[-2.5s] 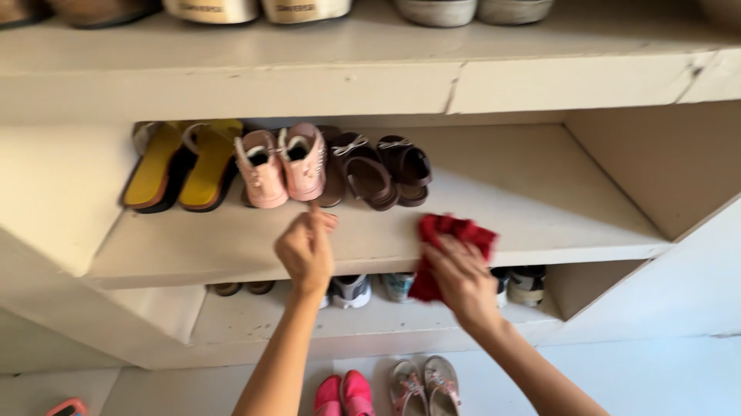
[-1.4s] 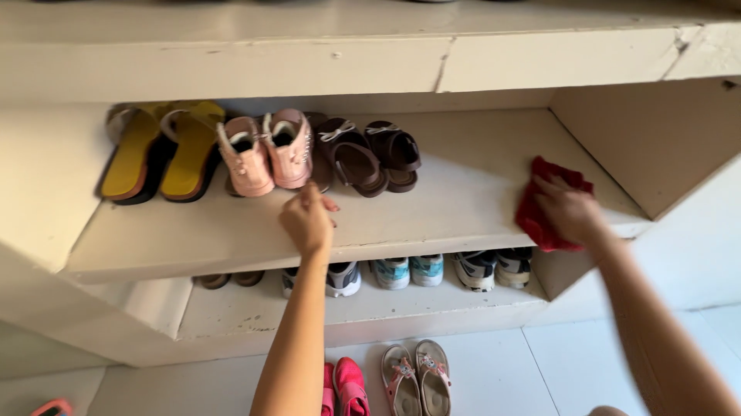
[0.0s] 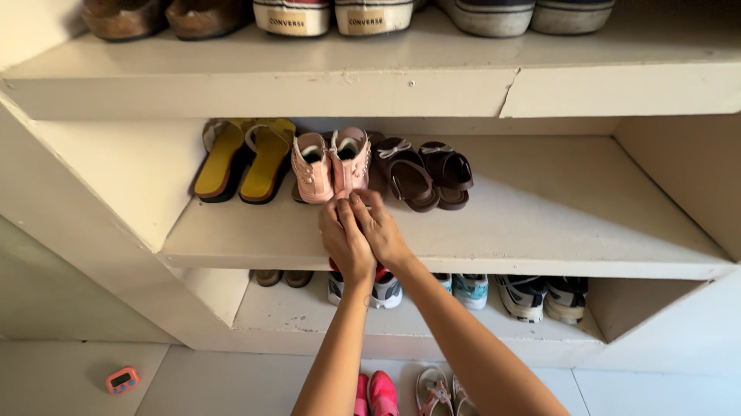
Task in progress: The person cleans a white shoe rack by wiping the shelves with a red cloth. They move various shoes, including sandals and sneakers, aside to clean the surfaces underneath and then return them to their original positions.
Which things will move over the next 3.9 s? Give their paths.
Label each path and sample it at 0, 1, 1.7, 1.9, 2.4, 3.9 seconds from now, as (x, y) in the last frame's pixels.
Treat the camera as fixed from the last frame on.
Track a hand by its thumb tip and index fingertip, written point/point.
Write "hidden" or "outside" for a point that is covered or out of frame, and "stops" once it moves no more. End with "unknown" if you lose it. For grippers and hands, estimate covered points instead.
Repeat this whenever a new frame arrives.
red cloth: (380, 269) (363, 238) (573, 201) (598, 218) (458, 226) (530, 256)
dark brown sandal with white bow: (406, 176) (480, 217) (489, 225) (487, 227) (505, 228) (455, 229)
dark brown sandal with white bow: (447, 173) (482, 185) (499, 189) stops
left hand: (343, 204)/(343, 199) (366, 196)/(359, 211) (471, 239)/(461, 180) (458, 259)/(437, 197) (452, 243)/(433, 230) (444, 260)/(418, 218)
right hand: (354, 199)/(352, 193) (512, 197)/(517, 190) (592, 188)/(614, 160) (630, 196)/(648, 185) (456, 260)/(449, 239) (528, 240)/(519, 221)

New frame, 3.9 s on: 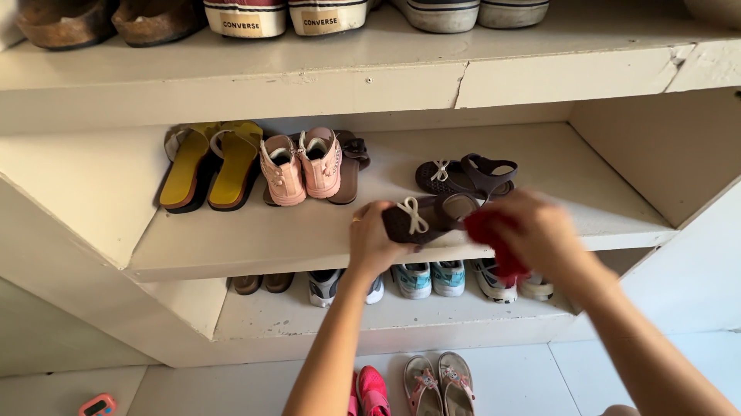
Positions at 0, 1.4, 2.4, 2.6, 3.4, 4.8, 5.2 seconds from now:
red cloth: (496, 237) (502, 205) (511, 210) (491, 228) (462, 254) (414, 189) (412, 200)
dark brown sandal with white bow: (428, 218) (441, 223) (436, 232) (435, 233) (427, 230) (398, 216) (401, 219)
left hand: (420, 249)/(394, 211) (426, 246)/(409, 208) (464, 251)/(425, 208) (433, 229)/(419, 209) (423, 226)/(407, 190) (413, 245)/(371, 186) (412, 245)/(369, 185)
right hand: (493, 222)/(484, 206) (523, 191)/(524, 183) (533, 201)/(533, 184) (497, 243)/(501, 219) (468, 279)/(460, 258) (421, 214)/(412, 205) (419, 221)/(415, 210)

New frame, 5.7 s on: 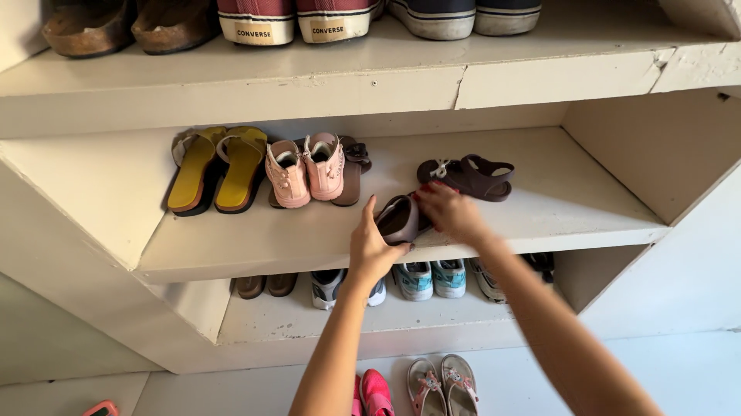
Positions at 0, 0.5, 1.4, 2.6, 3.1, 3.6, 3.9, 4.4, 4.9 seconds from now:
red cloth: (426, 191) (447, 188) (400, 190) (446, 199) (428, 220) (458, 203) (470, 229) stops
dark brown sandal with white bow: (401, 218) (403, 217) (372, 209) (369, 200) (385, 205) (396, 211) (400, 205) (373, 219) (392, 206)
dark brown sandal with white bow: (468, 178) (468, 178) (468, 178) (468, 178) (468, 178) (468, 178) (472, 176) (426, 184) (459, 201)
left hand: (410, 246)/(371, 195) (411, 249)/(368, 196) (387, 217)/(382, 206) (383, 226)/(340, 196) (411, 236)/(375, 201) (399, 232)/(387, 221) (412, 221)/(394, 212) (353, 224)/(347, 213) (404, 229)/(393, 192)
right hand: (424, 205)/(420, 190) (452, 198)/(445, 185) (400, 205)/(399, 200) (441, 204)/(440, 200) (457, 195)/(457, 178) (466, 215)/(460, 205) (501, 194)/(508, 175) (479, 178)/(454, 181) (457, 227)/(462, 223)

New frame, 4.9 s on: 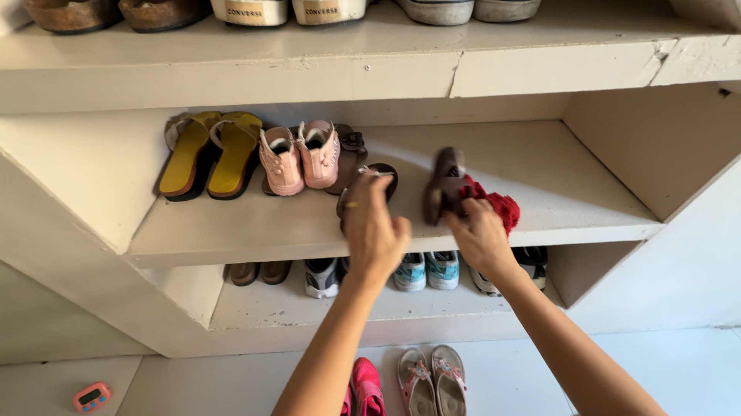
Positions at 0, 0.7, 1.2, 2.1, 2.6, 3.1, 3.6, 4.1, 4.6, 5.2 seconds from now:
red cloth: (496, 206) (509, 185) (456, 178) (529, 195) (501, 230) (467, 216) (481, 177) (492, 214) (574, 188) (476, 174)
dark brown sandal with white bow: (445, 186) (445, 195) (448, 193) (460, 193) (456, 188) (449, 175) (451, 187) (452, 187) (465, 194) (462, 190)
left hand: (393, 214)/(383, 176) (441, 226)/(413, 182) (437, 222)/(413, 183) (472, 238)/(459, 174) (480, 239)/(444, 169) (479, 233)/(443, 166) (483, 237)/(437, 163) (482, 241)/(437, 167) (500, 230)/(469, 207) (498, 252)/(477, 232)
right hand: (448, 215)/(454, 210) (513, 187)/(510, 177) (475, 210)/(465, 186) (540, 194)/(546, 170) (478, 207)/(469, 207) (469, 200)/(457, 186) (495, 167)/(489, 150) (504, 223)/(494, 212) (621, 139)/(588, 151) (468, 205)/(471, 207)

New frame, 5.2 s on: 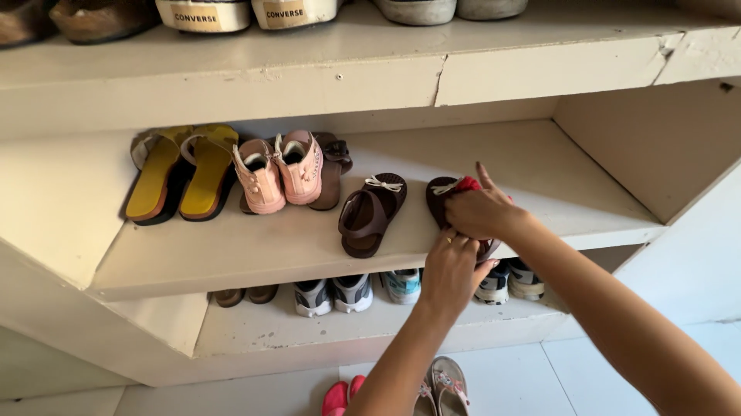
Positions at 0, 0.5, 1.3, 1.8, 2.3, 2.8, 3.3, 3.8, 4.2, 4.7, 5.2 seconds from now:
red cloth: (468, 186) (482, 203) (515, 216) (465, 191) (501, 173) (559, 183) (480, 208) (615, 215) (628, 213) (614, 204) (546, 204)
dark brown sandal with white bow: (372, 214) (372, 214) (372, 214) (372, 214) (372, 214) (372, 214) (372, 214) (372, 214) (372, 214) (372, 214) (373, 197)
dark brown sandal with white bow: (454, 208) (447, 206) (421, 189) (408, 172) (413, 171) (413, 168) (401, 170) (502, 148) (574, 138) (571, 131) (571, 131)
left hand: (495, 267)/(472, 247) (486, 255)/(469, 239) (435, 226)/(412, 202) (431, 200)/(411, 189) (427, 204)/(408, 193) (427, 205)/(411, 187) (418, 204)/(407, 185) (508, 185)/(506, 163) (582, 172)/(584, 145) (489, 173)/(463, 137) (378, 226)/(353, 215)
right hand: (460, 219)/(464, 220) (450, 207)/(447, 207) (522, 214)/(503, 200) (440, 178)/(434, 158) (495, 137)/(496, 130) (550, 174)/(548, 160) (485, 199)/(483, 190) (615, 207)/(617, 209) (630, 206)/(628, 210) (614, 201)/(614, 203) (551, 211)/(546, 199)

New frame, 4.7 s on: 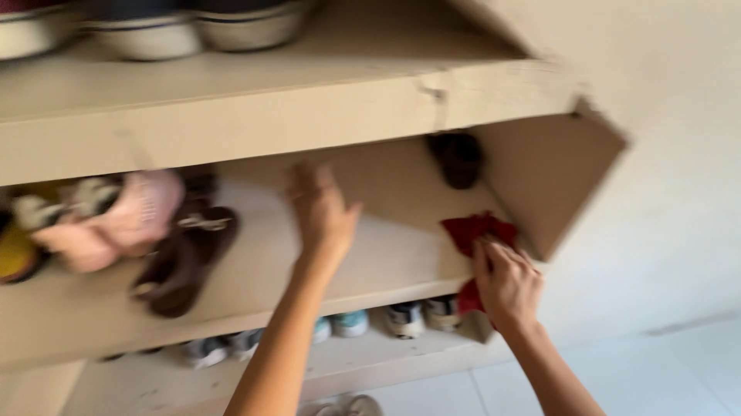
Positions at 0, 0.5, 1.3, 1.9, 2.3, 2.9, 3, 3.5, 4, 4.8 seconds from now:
red cloth: (478, 248) (398, 249) (474, 246) (355, 239) (334, 241) (376, 249) (379, 251) (395, 256) (386, 247) (285, 188)
dark brown sandal with white bow: (188, 261) (191, 239) (417, 149) (412, 160) stops
pair of small pink boots: (102, 220) (102, 220) (102, 220) (102, 220) (78, 203) (112, 194) (204, 185) (356, 169) (360, 154) (353, 165)
left hand: (358, 203)/(321, 162) (185, 278)/(149, 266) (426, 184)/(422, 149) (164, 216)/(52, 196) (104, 207)/(38, 199) (104, 186)/(84, 198) (192, 171)/(179, 174) (378, 193)/(312, 141) (376, 177)/(314, 131) (186, 217)/(195, 200)
right hand: (477, 246)/(480, 247) (401, 259)/(400, 242) (465, 242)/(467, 230) (338, 245)/(348, 220) (315, 246)/(326, 222) (372, 244)/(375, 225) (377, 242)/(378, 225) (374, 241)/(377, 223) (369, 242)/(372, 216) (270, 181)/(277, 161)

